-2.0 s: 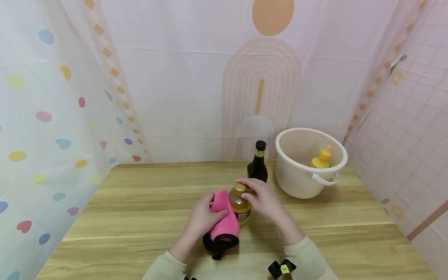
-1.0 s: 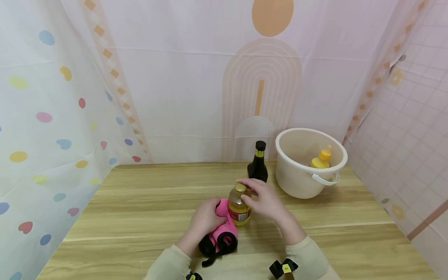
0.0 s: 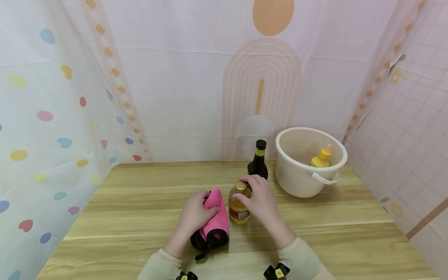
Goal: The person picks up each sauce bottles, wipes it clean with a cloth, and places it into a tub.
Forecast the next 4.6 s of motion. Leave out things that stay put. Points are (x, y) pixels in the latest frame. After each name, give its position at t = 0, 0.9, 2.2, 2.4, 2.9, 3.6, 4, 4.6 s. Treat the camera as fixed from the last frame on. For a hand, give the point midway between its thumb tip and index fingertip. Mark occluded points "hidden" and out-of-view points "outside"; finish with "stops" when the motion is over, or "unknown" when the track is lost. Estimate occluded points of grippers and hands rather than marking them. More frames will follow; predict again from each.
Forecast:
pink cloth with black trim: (215, 221) (215, 211) (226, 207) (225, 209) (224, 212) (222, 227) (221, 227) (217, 202)
left hand: (206, 203) (207, 193) (220, 189) (219, 192) (217, 196) (216, 209) (215, 208) (209, 185)

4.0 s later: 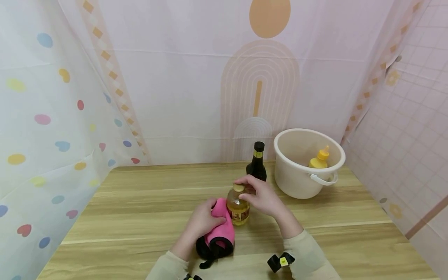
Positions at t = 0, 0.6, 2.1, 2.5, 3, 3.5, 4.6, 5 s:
pink cloth with black trim: (220, 229) (216, 205) (227, 209) (226, 211) (222, 219) (223, 220) (222, 230) (221, 230)
left hand: (213, 210) (207, 187) (219, 192) (218, 195) (214, 201) (213, 203) (214, 211) (214, 212)

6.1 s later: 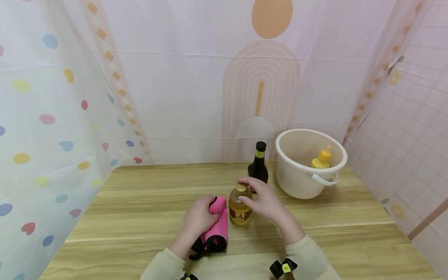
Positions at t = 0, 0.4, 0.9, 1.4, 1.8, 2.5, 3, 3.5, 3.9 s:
pink cloth with black trim: (216, 226) (215, 223) (217, 216) (222, 211) (220, 217) (221, 229) (220, 231) (217, 234) hidden
left hand: (208, 211) (207, 208) (209, 198) (217, 194) (213, 202) (215, 212) (214, 214) (210, 217) unknown

